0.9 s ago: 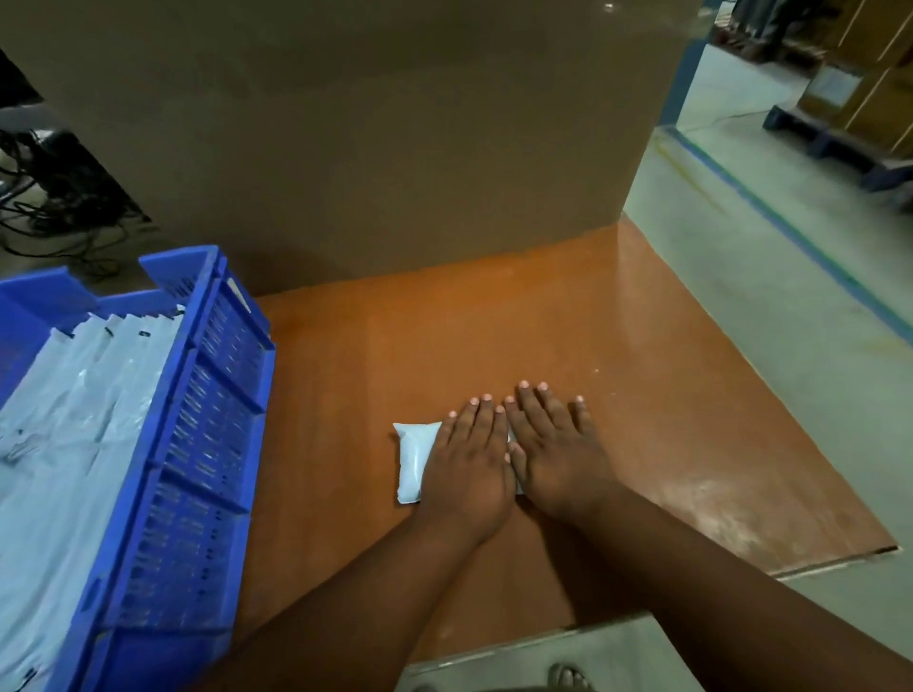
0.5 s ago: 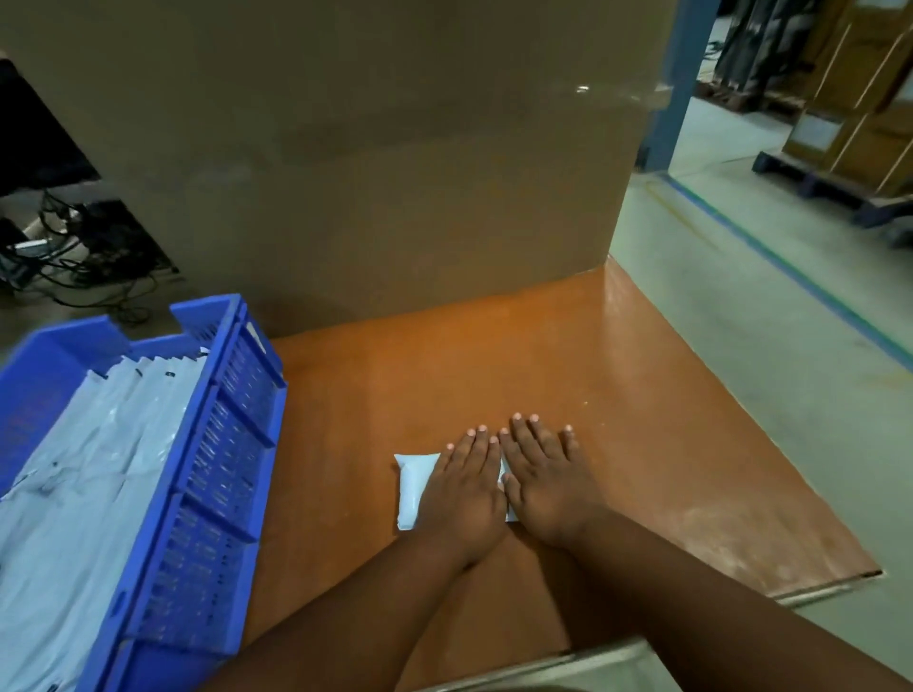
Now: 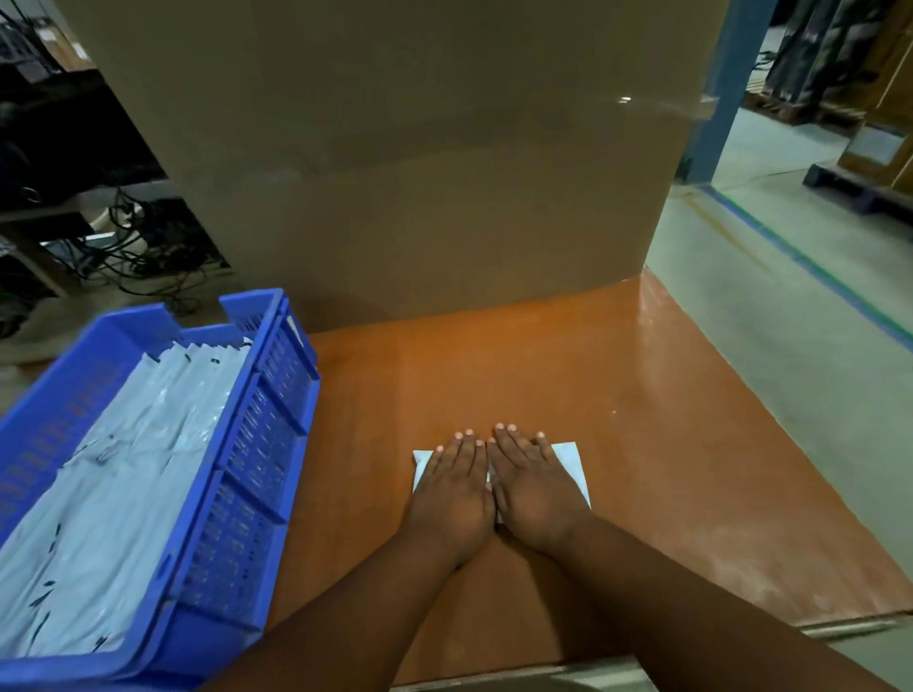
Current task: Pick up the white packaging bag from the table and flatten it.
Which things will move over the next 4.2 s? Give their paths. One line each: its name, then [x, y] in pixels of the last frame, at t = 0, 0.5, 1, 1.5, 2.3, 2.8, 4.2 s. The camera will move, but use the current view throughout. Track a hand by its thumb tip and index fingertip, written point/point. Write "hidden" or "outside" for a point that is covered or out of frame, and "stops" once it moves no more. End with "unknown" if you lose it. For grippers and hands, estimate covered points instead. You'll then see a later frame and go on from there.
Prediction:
left hand: [485, 483]/[480, 440] [484, 483]/[479, 442] [491, 526]/[496, 473] [523, 526]/[524, 472] [454, 533]/[446, 479] [452, 527]/[447, 470] [446, 493]/[438, 447]
right hand: [495, 481]/[492, 442] [495, 480]/[493, 441] [527, 511]/[520, 463] [543, 537]/[542, 478] [463, 534]/[457, 482] [516, 522]/[517, 467] [553, 478]/[560, 427]

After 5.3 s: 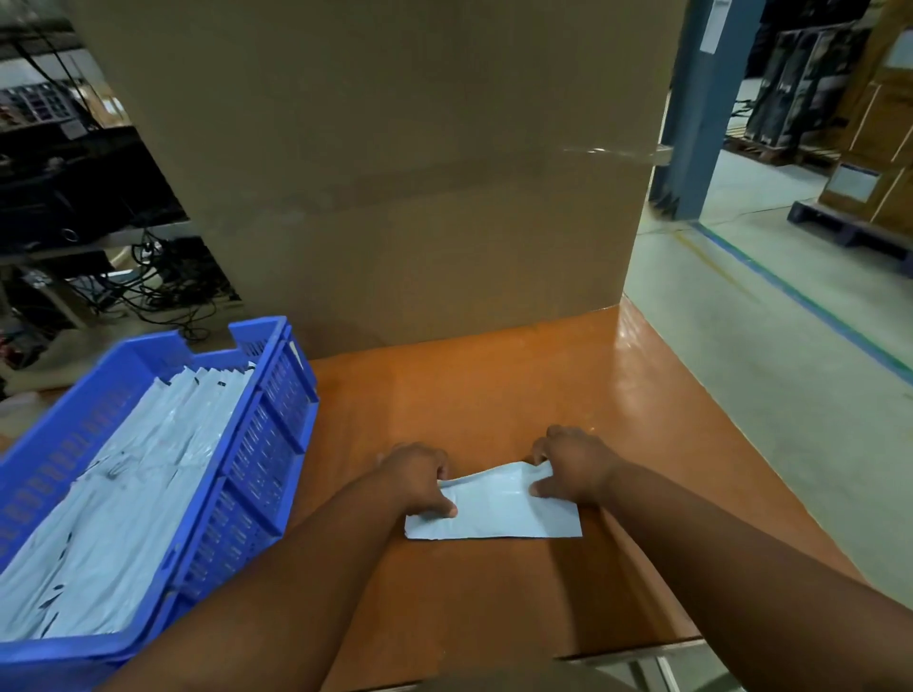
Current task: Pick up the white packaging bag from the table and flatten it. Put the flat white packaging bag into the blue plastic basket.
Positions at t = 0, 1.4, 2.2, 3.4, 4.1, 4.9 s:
white packaging bag: [494, 505] [87, 480] [211, 527] [171, 549] hidden hidden
blue plastic basket: [150, 499] [150, 499] [150, 499] [150, 499] [164, 489] [133, 527]
left hand: [455, 514]/[438, 485] [67, 548]/[28, 554] [174, 603]/[147, 619] [161, 551]/[129, 558] [97, 644]/[59, 652] outside
right hand: [532, 488]/[536, 461] [133, 378]/[121, 376] [224, 488]/[227, 482] [151, 503]/[165, 501] [138, 655]/[158, 630] [155, 687]/[167, 671]

